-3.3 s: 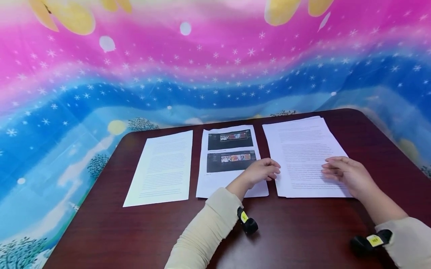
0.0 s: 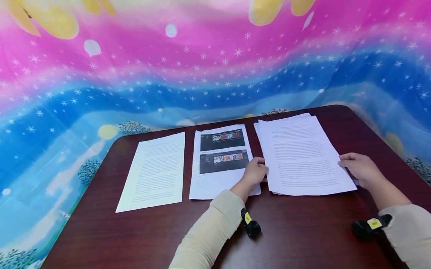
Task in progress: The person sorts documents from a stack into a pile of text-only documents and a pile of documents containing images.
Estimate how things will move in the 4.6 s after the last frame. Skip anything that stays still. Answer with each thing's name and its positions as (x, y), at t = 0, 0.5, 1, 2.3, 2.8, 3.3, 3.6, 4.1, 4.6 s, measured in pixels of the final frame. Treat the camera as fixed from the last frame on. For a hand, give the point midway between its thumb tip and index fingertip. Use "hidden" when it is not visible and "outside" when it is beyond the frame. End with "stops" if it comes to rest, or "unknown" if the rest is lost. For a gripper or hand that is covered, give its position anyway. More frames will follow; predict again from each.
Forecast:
text-only printed sheet: (302, 154) (301, 152) (299, 151) (272, 155) (258, 158) (242, 161) (232, 162) (218, 163) (203, 166)
left hand: (270, 165) (269, 164) (265, 164) (238, 171) (224, 176) (210, 179) (201, 181) (188, 182) (173, 185)

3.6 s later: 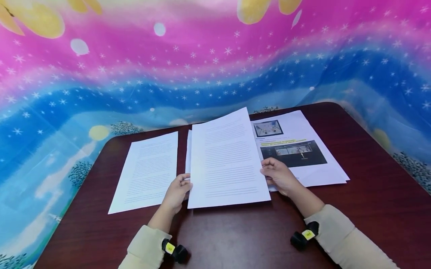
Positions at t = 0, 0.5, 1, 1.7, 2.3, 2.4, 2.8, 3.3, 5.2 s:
text-only printed sheet: (224, 161) (210, 162) (196, 165) (178, 166) (162, 168) (161, 169) (156, 171) (153, 170) (149, 168)
left hand: (194, 180) (180, 182) (166, 185) (147, 185) (133, 190) (131, 190) (126, 190) (122, 189) unknown
right hand: (263, 168) (247, 168) (232, 170) (213, 168) (198, 167) (197, 168) (191, 169) (184, 174) (178, 175)

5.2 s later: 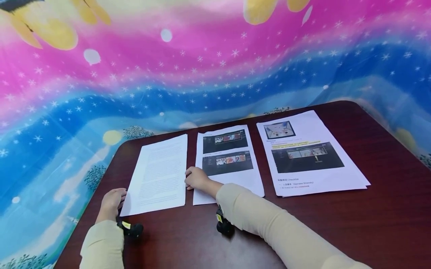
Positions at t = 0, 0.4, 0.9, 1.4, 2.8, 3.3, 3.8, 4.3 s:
right hand: (187, 179) (190, 175) (200, 168) (211, 164) (261, 153) (281, 156) (301, 156) (317, 156)

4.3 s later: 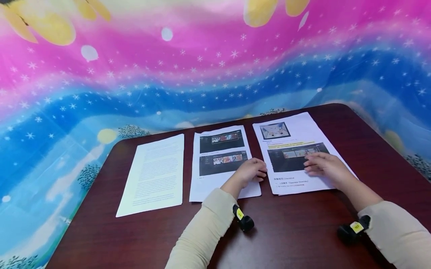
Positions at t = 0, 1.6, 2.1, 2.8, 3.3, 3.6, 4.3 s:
left hand: (269, 166) (272, 165) (272, 165) (271, 166) (268, 165) (266, 165) (259, 165)
right hand: (312, 156) (343, 152) (337, 153) (335, 157) (335, 156) (335, 156) (331, 156)

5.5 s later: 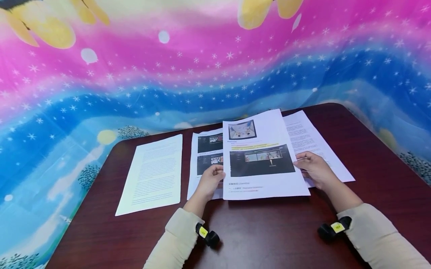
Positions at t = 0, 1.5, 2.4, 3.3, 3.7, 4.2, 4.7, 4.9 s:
sheet with photos and yellow highlight: (260, 155) (227, 161) (219, 159) stops
left hand: (228, 171) (197, 178) (190, 174) (191, 174) (191, 174) (190, 173) (190, 172) (195, 172)
right hand: (297, 161) (262, 165) (251, 161) (251, 162) (253, 163) (254, 162) (257, 160) (260, 159)

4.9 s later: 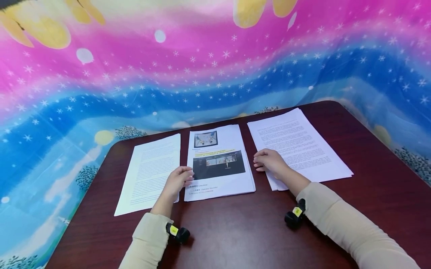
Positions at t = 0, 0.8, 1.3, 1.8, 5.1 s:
left hand: (193, 171) (223, 162) (243, 163) (258, 165) (269, 164)
right hand: (258, 157) (280, 152) (293, 152) (305, 152) unknown

